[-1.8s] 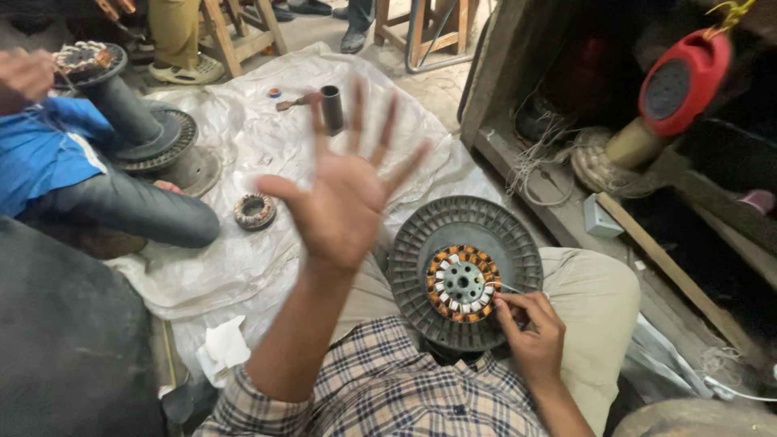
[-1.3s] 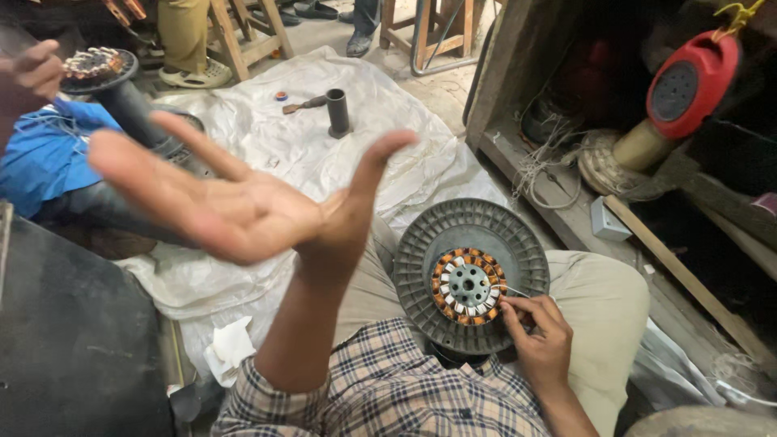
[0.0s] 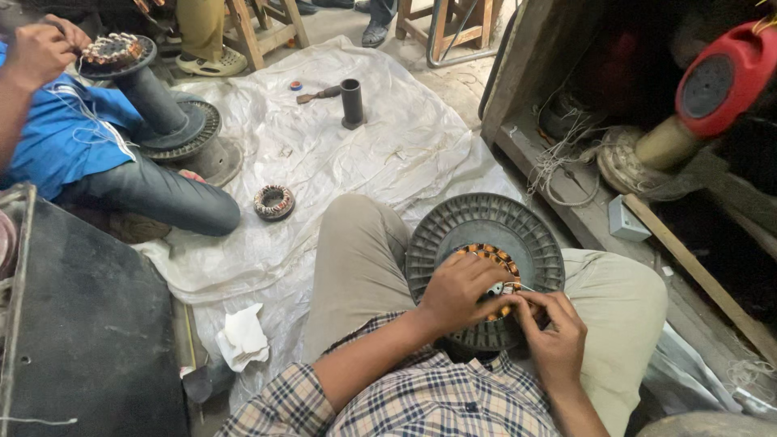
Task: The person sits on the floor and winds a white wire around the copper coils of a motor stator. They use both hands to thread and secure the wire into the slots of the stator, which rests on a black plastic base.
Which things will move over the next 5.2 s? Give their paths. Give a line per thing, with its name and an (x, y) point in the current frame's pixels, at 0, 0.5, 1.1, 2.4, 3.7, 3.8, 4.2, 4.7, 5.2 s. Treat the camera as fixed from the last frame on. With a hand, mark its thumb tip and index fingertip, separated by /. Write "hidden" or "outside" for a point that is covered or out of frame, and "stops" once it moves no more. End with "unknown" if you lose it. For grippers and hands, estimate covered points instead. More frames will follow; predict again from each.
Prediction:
left hand: (512, 295)/(504, 276) (503, 286)/(500, 275) (502, 286)/(500, 278) (505, 291)/(500, 271) (500, 289)/(503, 272) stops

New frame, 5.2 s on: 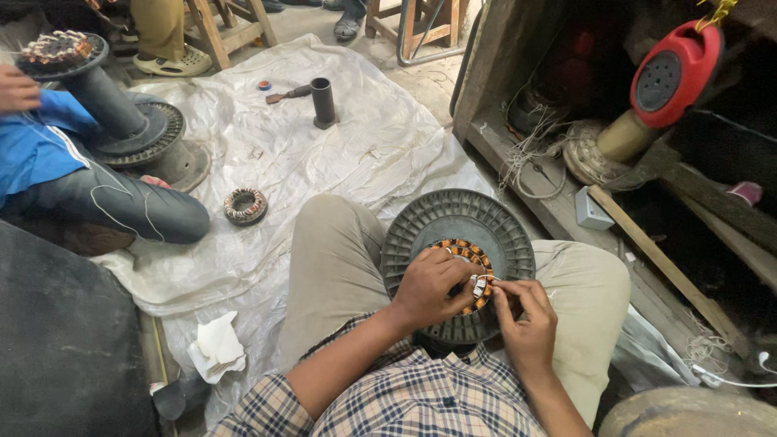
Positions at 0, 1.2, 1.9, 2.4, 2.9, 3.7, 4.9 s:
white wire: (495, 279) (504, 278) (503, 278) (504, 280) (499, 278) (495, 279) (509, 271)
left hand: (472, 284)/(480, 273) (473, 281)/(478, 260) (468, 278)/(477, 262) (470, 281)/(481, 266) (472, 282)/(482, 269) (470, 282)/(477, 266) (460, 277)/(468, 247)
right hand: (497, 290)/(498, 282) (511, 287)/(517, 279) (515, 297)/(517, 283) (523, 291)/(519, 271) (520, 281)/(503, 263) (501, 279)/(505, 268) (490, 293)/(493, 277)

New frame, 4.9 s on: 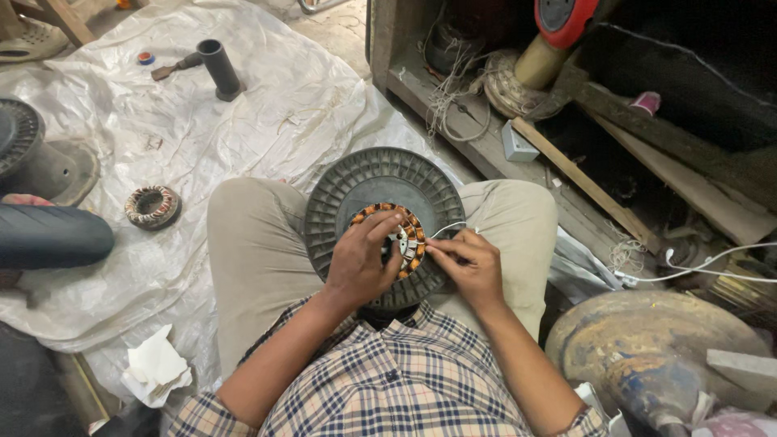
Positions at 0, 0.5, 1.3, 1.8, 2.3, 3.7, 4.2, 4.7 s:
white wire: (447, 227) (454, 231) (331, 206) (275, 214) (276, 222) (327, 206) (456, 236) (430, 234)
left hand: (396, 245)/(396, 214) (389, 238)/(419, 215) (60, 115)/(71, 110) (70, 152)/(77, 155) (94, 162)/(71, 141) (95, 139)/(93, 135) (370, 198)/(372, 192) (393, 217)/(396, 208)
right hand: (431, 253)/(432, 237) (429, 249)/(433, 244) (425, 234)/(427, 229) (416, 243)/(412, 228) (416, 244)/(415, 208) (415, 236)/(404, 240) (510, 197)/(504, 201) (446, 229)/(445, 212)

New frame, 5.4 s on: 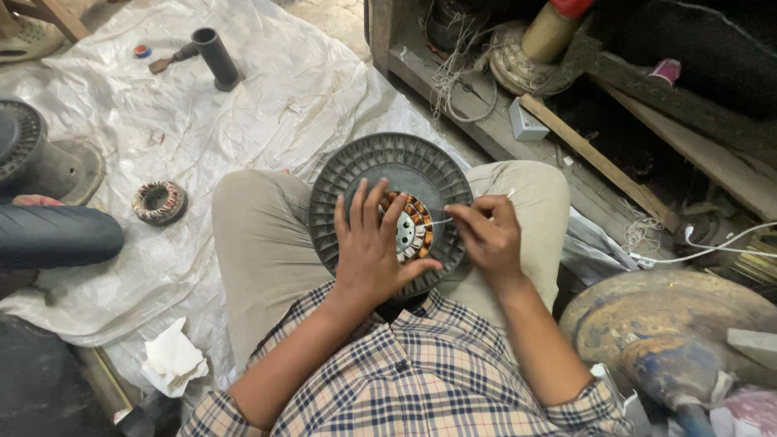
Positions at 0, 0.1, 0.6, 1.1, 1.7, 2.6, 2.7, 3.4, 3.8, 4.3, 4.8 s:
left hand: (437, 262)/(399, 193) (434, 264)/(398, 189) (407, 263)/(412, 183) (412, 258)/(416, 223) stops
right hand: (458, 217)/(452, 204) (470, 217)/(460, 204) (454, 224)/(457, 214) (460, 228)/(462, 219) (459, 224)/(460, 217) (453, 232)/(456, 223) (453, 232)/(455, 222) (452, 231)/(453, 222) (450, 232)/(452, 222) (443, 230)/(449, 226) (447, 229)/(454, 229)

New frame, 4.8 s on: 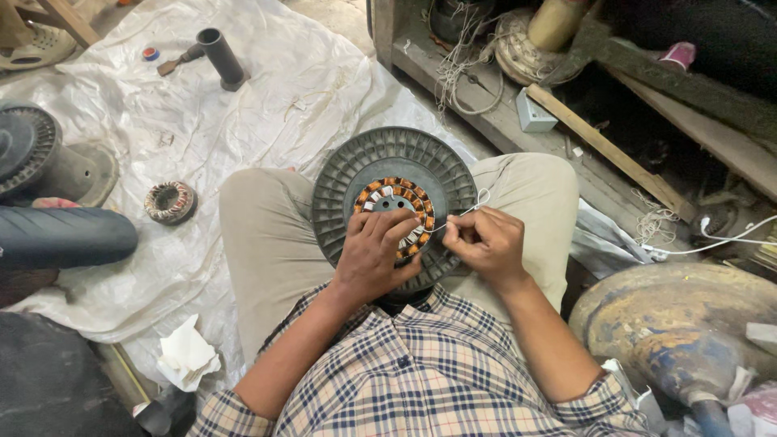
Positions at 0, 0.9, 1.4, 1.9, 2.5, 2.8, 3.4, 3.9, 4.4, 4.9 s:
white wire: (452, 221) (459, 215) (461, 214) (466, 213) (462, 214) (349, 157) (316, 150) (463, 231) (467, 218) (465, 222)
left hand: (418, 258)/(415, 220) (417, 256)/(415, 219) (421, 251)/(411, 217) (400, 229)/(408, 213) (369, 203)/(391, 181) (248, 90)/(254, 86) (188, 76)/(195, 61) (396, 186)/(405, 169) (389, 199)/(400, 181) (393, 200)/(398, 181)
right hand: (449, 223)/(456, 224) (450, 225)/(459, 225) (444, 232)/(449, 226) (435, 233)/(434, 223) (433, 237)/(434, 225) (433, 233)/(436, 224) (403, 255)/(399, 202) (513, 204)/(514, 177) (510, 196)/(513, 178) (507, 200)/(512, 185)

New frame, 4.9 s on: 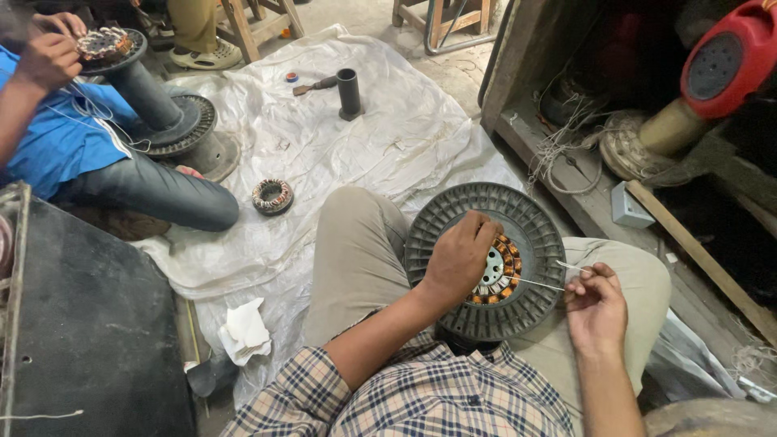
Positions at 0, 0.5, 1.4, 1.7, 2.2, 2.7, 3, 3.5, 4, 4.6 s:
white wire: (546, 285) (546, 273) (547, 275) (537, 271) (537, 271) (519, 269) (530, 275) (532, 284) (574, 308) (541, 302)
left hand: (487, 243)/(497, 227) (485, 245)/(498, 223) (502, 248)/(499, 240) (507, 250)/(498, 242) (513, 255)/(499, 248) (513, 269)/(507, 257) (504, 266)/(510, 254) (507, 252)/(492, 252) (501, 284)/(505, 276) (507, 298)/(515, 284)
right hand: (588, 279)/(596, 266) (591, 269)/(595, 260) (587, 274)/(581, 257) (626, 283)/(631, 268) (530, 278)/(566, 246) (529, 273)/(531, 266) (544, 273)/(545, 269) (550, 284)/(558, 280) (690, 310)/(687, 308) (563, 296)/(570, 287)

